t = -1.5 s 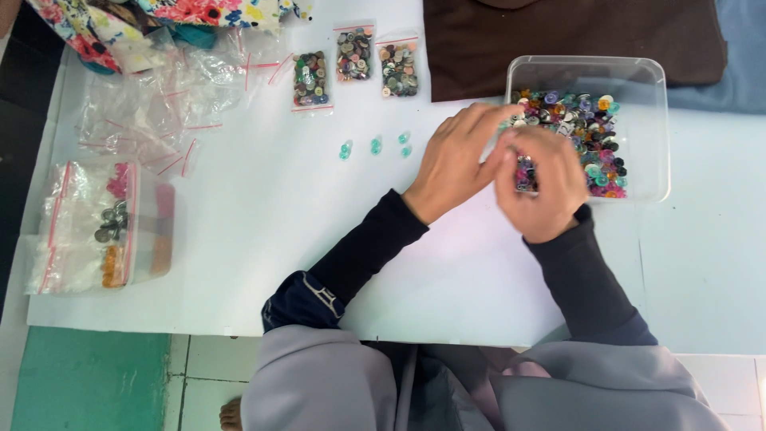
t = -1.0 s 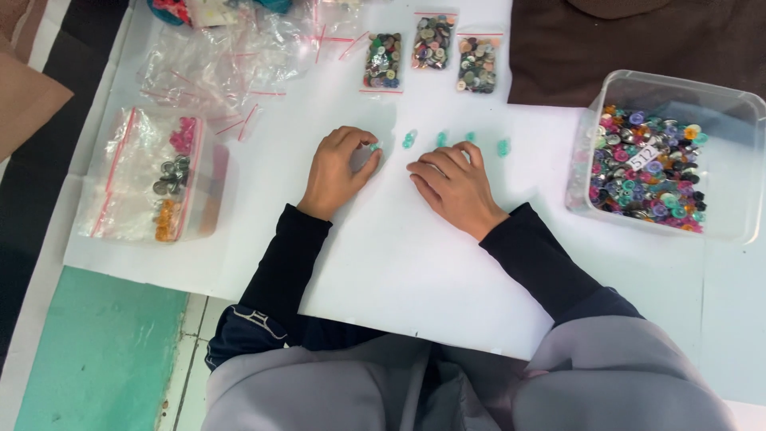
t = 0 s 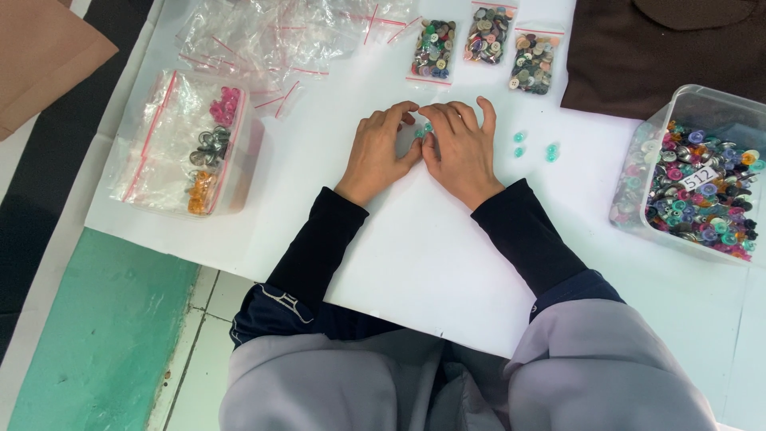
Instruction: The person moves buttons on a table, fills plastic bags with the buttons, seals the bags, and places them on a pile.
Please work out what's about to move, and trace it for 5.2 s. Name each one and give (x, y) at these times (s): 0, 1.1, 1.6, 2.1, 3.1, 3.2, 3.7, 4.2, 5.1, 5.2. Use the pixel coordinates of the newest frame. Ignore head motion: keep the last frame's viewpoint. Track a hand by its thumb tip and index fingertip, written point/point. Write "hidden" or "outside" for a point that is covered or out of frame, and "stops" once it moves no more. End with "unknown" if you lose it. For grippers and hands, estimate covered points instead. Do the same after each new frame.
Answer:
small clear zip bag with red seal line: hidden hidden (368, 115) (376, 130) (400, 165) (402, 167) (415, 116) (407, 115) (419, 136) (418, 135)
left hand: (419, 143)/(416, 110) (337, 99)/(341, 103) (372, 111)/(373, 101) (382, 131)/(383, 128) (418, 143)/(431, 151) (419, 148)/(432, 153) (419, 149)/(424, 139) (423, 149)/(422, 142) (401, 178)/(410, 161) (412, 163)/(418, 137)
right hand: (427, 131)/(420, 112) (343, 103)/(340, 83) (361, 129)/(367, 91) (412, 120)/(421, 94) (426, 150)/(428, 136) (427, 149)/(429, 136) (442, 134)/(460, 113) (423, 156)/(423, 155) (425, 155)/(427, 163) (427, 155)/(429, 163)

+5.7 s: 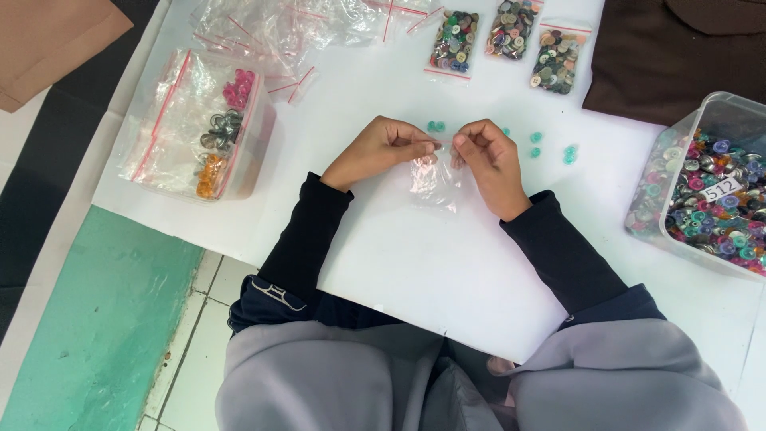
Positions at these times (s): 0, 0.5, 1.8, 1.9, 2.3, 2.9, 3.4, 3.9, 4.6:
small clear zip bag with red seal line: (434, 176) (431, 176) (425, 155) (420, 151) (380, 113) (422, 146) (434, 152) (395, 110) (441, 155)
pair of teal buttons: (436, 126) (436, 126) (436, 126) (436, 126) (436, 126) (490, 101) (430, 175) (414, 134) (433, 176)
pair of teal buttons: (470, 128) (470, 128) (470, 128) (470, 128) (470, 128) (470, 128) (470, 128) (456, 142) (437, 161)
left hand: (433, 150)/(441, 144) (443, 157)/(438, 153) (433, 130)/(456, 149) (428, 117)/(453, 136) (362, 67)/(408, 74) (414, 105)/(456, 124) (425, 118)/(464, 136) (366, 75)/(413, 68) (429, 131)/(461, 133)
right hand: (459, 137)/(456, 143) (444, 155)/(448, 144) (450, 156)/(447, 160) (458, 154)/(457, 138) (435, 151)/(424, 122) (494, 105)/(487, 92) (478, 116)/(457, 108) (482, 147)/(456, 144) (459, 135)/(447, 114)

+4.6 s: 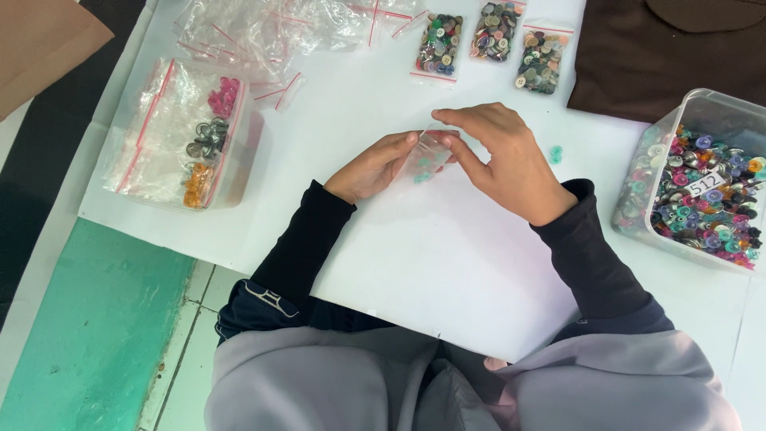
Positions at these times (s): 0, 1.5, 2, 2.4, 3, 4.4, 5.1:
small clear zip bag with red seal line: (429, 156) (487, 141) (464, 122) (484, 137) (473, 127) (473, 119) (489, 97)
pair of teal buttons: (523, 145) (523, 145) (531, 122) (539, 97) hidden hidden hidden
left hand: (415, 132)/(448, 133) (480, 103)/(514, 115) (438, 82)/(489, 88) (473, 101)/(514, 111) (455, 87)/(501, 95) (444, 80)/(495, 91) (483, 116)/(479, 112)
right hand: (445, 135)/(432, 115) (521, 114)/(517, 87) (527, 144)/(520, 139) (535, 105)/(538, 92) (546, 147)/(556, 116) (475, 133)/(473, 130) (498, 117)/(498, 101)

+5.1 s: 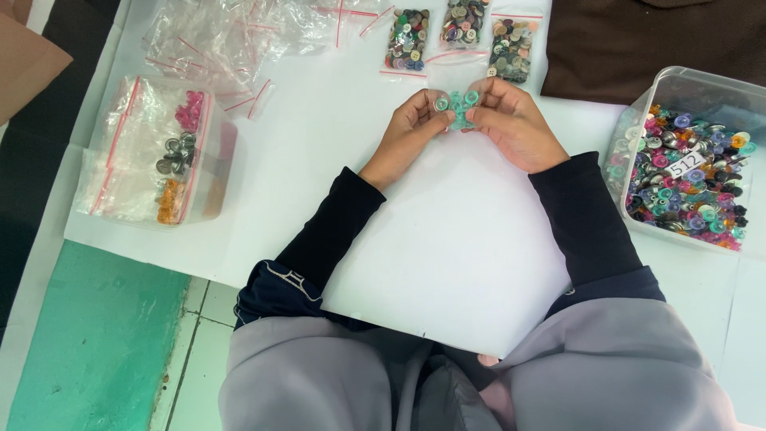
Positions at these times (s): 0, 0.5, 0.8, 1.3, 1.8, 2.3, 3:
small clear zip bag with red seal line: (456, 93) (462, 111) (456, 108) (453, 84) (450, 97) (464, 86) (464, 81)
left hand: (452, 113)/(448, 110) (454, 121)/(452, 116) (451, 114)/(445, 113) (462, 126)/(456, 105) (458, 129)/(440, 132) (453, 116)/(439, 126) (442, 111)/(444, 111)
right hand: (468, 114)/(466, 97) (468, 116)/(470, 106) (466, 112)/(461, 98) (472, 99)/(473, 89) (459, 115)/(457, 96) (469, 109)/(466, 90) (477, 99)/(479, 83)

